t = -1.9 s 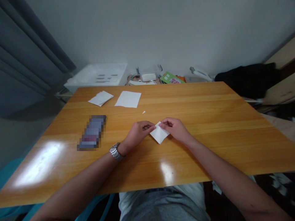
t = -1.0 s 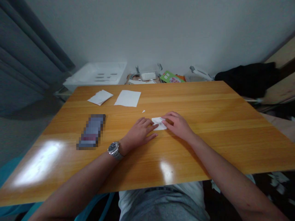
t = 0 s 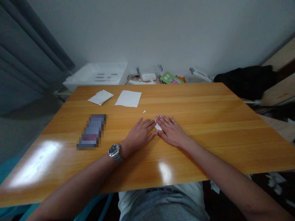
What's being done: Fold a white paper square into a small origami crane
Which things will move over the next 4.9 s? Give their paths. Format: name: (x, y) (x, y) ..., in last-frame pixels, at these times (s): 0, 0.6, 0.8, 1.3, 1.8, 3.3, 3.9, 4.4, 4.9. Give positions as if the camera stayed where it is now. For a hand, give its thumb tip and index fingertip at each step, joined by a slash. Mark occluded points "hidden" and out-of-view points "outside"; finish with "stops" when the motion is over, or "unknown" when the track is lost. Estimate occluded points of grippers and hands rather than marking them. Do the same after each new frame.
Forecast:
small folded white paper square: (159, 125) (160, 123) (158, 122) (157, 122) (159, 121) (157, 122) (156, 121) (154, 122) (153, 120)
left hand: (157, 134)/(158, 123) (156, 132)/(158, 124) (157, 132)/(158, 125) (154, 133)/(157, 125) (153, 135)/(158, 126) (151, 136)/(157, 128) (150, 133)/(153, 126) (149, 129)/(150, 120) (154, 133)/(155, 124)
right hand: (157, 131)/(155, 119) (165, 129)/(163, 116) (162, 135)/(159, 120) (163, 139)/(159, 126) (167, 139)/(164, 126) (159, 126)/(156, 115) (161, 125)/(156, 115) (161, 132)/(156, 122) (160, 129)/(155, 121)

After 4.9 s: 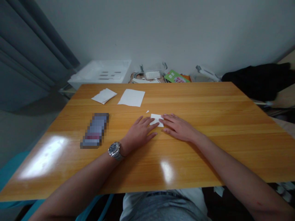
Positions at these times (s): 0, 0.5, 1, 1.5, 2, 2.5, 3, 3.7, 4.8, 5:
small folded white paper square: (157, 120) (155, 122) (156, 124) (157, 125) (160, 126) (163, 127) stops
left hand: (157, 134)/(159, 125) (157, 132)/(156, 123) (156, 131)/(158, 125) (158, 130)/(160, 124) (159, 135)/(162, 127) (160, 139)/(164, 130) (160, 140)/(165, 132) (161, 140)/(165, 131) (161, 142)/(166, 133) (160, 143)/(166, 134)
right hand: (164, 130)/(159, 121) (165, 136)/(159, 126) (165, 130)/(159, 124) (164, 133)/(160, 126) (166, 126)/(164, 128) (167, 124)/(165, 125) (167, 123)/(167, 124) (166, 122)/(167, 124) stops

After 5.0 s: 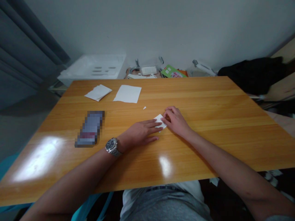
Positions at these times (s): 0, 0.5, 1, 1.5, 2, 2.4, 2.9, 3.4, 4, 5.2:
left hand: (158, 139)/(163, 130) (157, 139)/(163, 129) (157, 138)/(163, 130) (156, 142)/(162, 133) (156, 142)/(163, 133) (157, 144)/(163, 129) (156, 142)/(162, 130) (157, 143)/(164, 129) (156, 133)/(160, 123) (153, 123)/(150, 123)
right hand: (162, 119)/(164, 118) (162, 124)/(165, 118) (164, 121)/(165, 117) (164, 118)/(165, 116) (164, 117)/(165, 116) (164, 117)/(165, 116) (163, 120)/(165, 115) (165, 117)/(165, 114) (162, 121)/(159, 118) (160, 127)/(157, 124)

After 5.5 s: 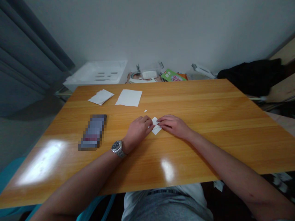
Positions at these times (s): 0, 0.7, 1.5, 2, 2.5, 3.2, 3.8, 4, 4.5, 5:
small folded white paper square: (155, 126) (158, 125) (159, 125) (157, 125) (156, 125) (156, 125) (160, 126) stops
left hand: (154, 126)/(151, 126) (157, 133)/(160, 127) (158, 135)/(161, 127) (159, 133)/(158, 126) (155, 128)/(155, 126) (155, 127)/(156, 125) (159, 133)/(160, 127) (160, 134)/(161, 127) (160, 139)/(164, 130) (161, 140)/(165, 130)
right hand: (161, 127)/(158, 127) (164, 122)/(161, 122) (167, 122)/(163, 122) (165, 123)/(163, 124) (162, 124)/(162, 124) (162, 121)/(161, 121) (164, 123)/(161, 122) (165, 123)/(161, 121) (167, 123)/(161, 121) (168, 123)/(162, 120)

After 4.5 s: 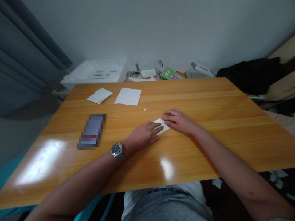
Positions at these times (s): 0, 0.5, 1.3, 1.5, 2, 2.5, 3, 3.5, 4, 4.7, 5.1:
left hand: (160, 138)/(164, 129) (161, 139)/(164, 129) (161, 139)/(164, 129) (161, 139)/(164, 127) (161, 140)/(164, 127) (162, 140)/(164, 127) (157, 135)/(162, 129) (157, 133)/(162, 129) (156, 132)/(163, 128) (157, 135)/(163, 130) (158, 136)/(163, 130)
right hand: (166, 122)/(161, 120) (167, 122)/(162, 118) (167, 120)/(161, 118) (167, 122)/(161, 118) (167, 123)/(161, 120) (168, 126)/(162, 121) (168, 125)/(162, 121) (168, 133)/(163, 131) (169, 133)/(162, 130) (170, 138)/(164, 135) (169, 138)/(163, 134)

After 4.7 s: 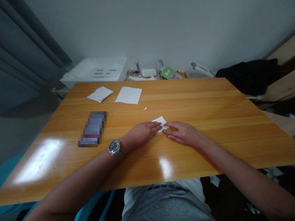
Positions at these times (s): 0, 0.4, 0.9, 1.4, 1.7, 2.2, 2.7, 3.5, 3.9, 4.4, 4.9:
right hand: (170, 136)/(164, 133) (169, 136)/(163, 133) (170, 135)/(164, 131) (167, 127)/(161, 119) (167, 126)/(161, 120) (167, 128)/(161, 121) (166, 123)/(161, 117) (168, 130)/(160, 123) (166, 132)/(159, 122) (167, 124)/(161, 116) (167, 126)/(161, 117)

